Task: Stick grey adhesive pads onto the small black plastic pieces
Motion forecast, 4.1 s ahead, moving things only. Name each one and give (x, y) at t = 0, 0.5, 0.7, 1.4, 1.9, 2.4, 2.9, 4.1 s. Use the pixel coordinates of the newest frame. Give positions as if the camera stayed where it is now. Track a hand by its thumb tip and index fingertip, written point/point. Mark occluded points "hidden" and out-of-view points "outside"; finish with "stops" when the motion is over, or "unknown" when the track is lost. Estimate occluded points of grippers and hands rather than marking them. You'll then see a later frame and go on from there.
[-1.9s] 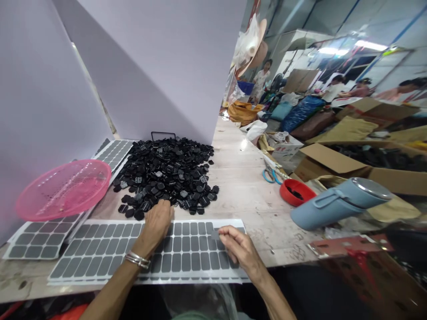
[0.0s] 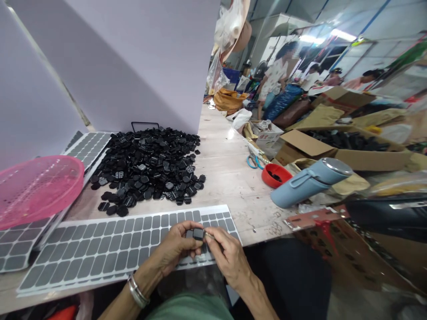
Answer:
grey adhesive pad: hidden hidden hidden hidden (207, 209) (212, 218) (205, 226) (188, 261)
left hand: (203, 244)/(202, 228) (204, 234)/(201, 231) (188, 219)/(187, 223) (193, 228)/(196, 231) (199, 267)/(206, 267) unknown
right hand: (210, 236)/(202, 231) (208, 238)/(199, 238) (223, 222)/(217, 221) (205, 212)/(203, 215) (211, 207)/(213, 215) (219, 219)/(216, 220) (212, 227)/(210, 229) (196, 252)/(185, 236)

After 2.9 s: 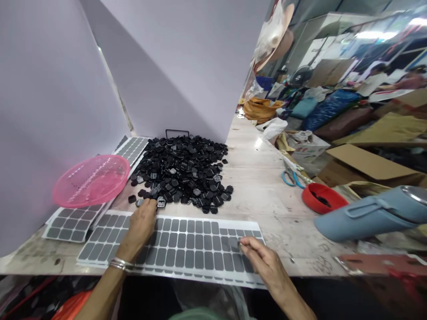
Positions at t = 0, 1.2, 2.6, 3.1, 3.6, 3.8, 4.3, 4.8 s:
grey adhesive pad: (234, 242) (217, 275) (218, 246) (214, 245) hidden hidden hidden hidden
small black plastic piece: hidden (217, 258) (218, 249) (215, 247) hidden hidden hidden hidden
grey adhesive pad: hidden (217, 227) (217, 227) (217, 227) (222, 225) (225, 224) (230, 222) (233, 235)
left hand: (153, 207)/(157, 207) (226, 271)/(228, 253) (221, 258)/(221, 241) (219, 246)/(216, 244) (212, 245)/(221, 249) (207, 248)/(224, 247) (219, 283)/(228, 291) unknown
right hand: (243, 245)/(238, 246) (226, 267)/(213, 247) (233, 252)/(222, 244) (230, 256)/(219, 251) (226, 226)/(224, 227) (224, 226)/(222, 228) (236, 222)/(237, 229) (241, 238)/(238, 238)

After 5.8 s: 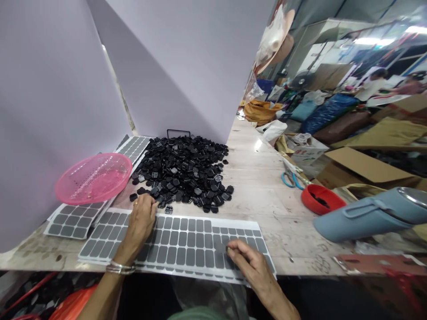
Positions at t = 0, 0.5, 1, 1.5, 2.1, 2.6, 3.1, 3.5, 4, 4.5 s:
grey adhesive pad: (223, 249) (214, 277) (228, 247) (217, 245) (217, 248) (215, 248) (214, 249) hidden hidden hidden
grey adhesive pad: (207, 227) (207, 227) (207, 227) (207, 227) (207, 227) (207, 227) (207, 227) (207, 227) (212, 226) (217, 225)
left hand: (157, 202)/(156, 205) (217, 262)/(214, 243) (222, 256)/(217, 242) (222, 258)/(217, 242) (221, 261)/(218, 244) (220, 262)/(217, 245) (223, 257)/(215, 245) (206, 235)/(207, 238) (200, 249)/(215, 246) unknown
right hand: (229, 248)/(226, 250) (221, 276)/(210, 250) (238, 254)/(228, 244) (232, 254)/(223, 245) (231, 254)/(222, 249) (230, 254)/(219, 249) (227, 255)/(217, 254) (235, 230)/(231, 233) (216, 222)/(215, 225) (224, 224)/(229, 233)

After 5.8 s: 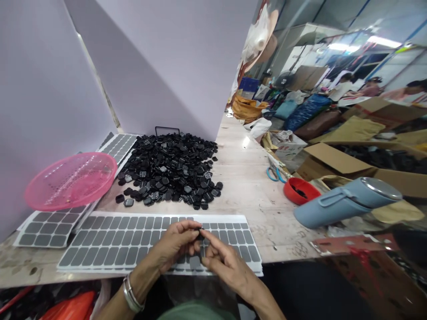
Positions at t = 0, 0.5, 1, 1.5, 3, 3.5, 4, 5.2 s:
grey adhesive pad: (195, 262) (209, 251) (207, 237) (206, 242) hidden hidden hidden hidden
small black plastic piece: (199, 233) (203, 237) (206, 242) (206, 245) hidden hidden hidden hidden
left hand: (202, 232)/(203, 227) (210, 247)/(207, 233) (213, 249)/(209, 234) (214, 252)/(210, 237) (256, 264)/(256, 267) unknown
right hand: (204, 258)/(198, 229) (217, 252)/(207, 236) (219, 243)/(211, 236) (218, 247)/(209, 243) (262, 234)/(257, 237) (260, 234)/(257, 239) (257, 233)/(257, 238) (236, 247)/(232, 245)

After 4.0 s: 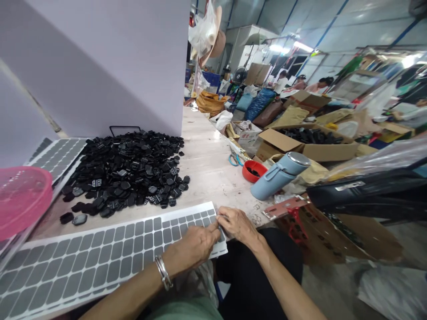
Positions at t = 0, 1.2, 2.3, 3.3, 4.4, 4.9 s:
grey adhesive pad: hidden (192, 236) (172, 269) (178, 242) hidden hidden
small black plastic piece: (80, 220) hidden (174, 244) (178, 244) hidden hidden
left hand: (211, 240)/(219, 242) (91, 228)/(98, 225) (180, 253)/(179, 235) (183, 252)/(182, 233) (195, 240)/(198, 246) (205, 245)/(216, 249)
right hand: (220, 216)/(220, 220) (198, 234)/(197, 233) (178, 262)/(169, 244) (189, 241)/(181, 239) (221, 219)/(218, 220) (216, 219)/(213, 222)

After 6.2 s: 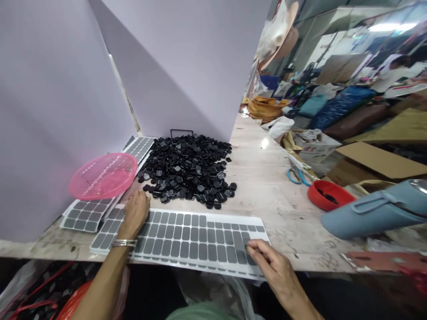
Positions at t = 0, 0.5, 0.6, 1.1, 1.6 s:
grey adhesive pad: (242, 244) (212, 264) (215, 261) (228, 255) (226, 236)
small black plastic piece: (182, 214) (214, 229) (221, 239) (225, 239) (227, 241)
left hand: (150, 196)/(149, 196) (214, 216)/(214, 216) (224, 224)/(229, 229) (233, 250)/(231, 234) (234, 251)/(232, 235)
right hand: (249, 246)/(247, 248) (224, 258)/(215, 235) (226, 257)/(218, 232) (237, 254)/(226, 237) (239, 243)/(230, 233)

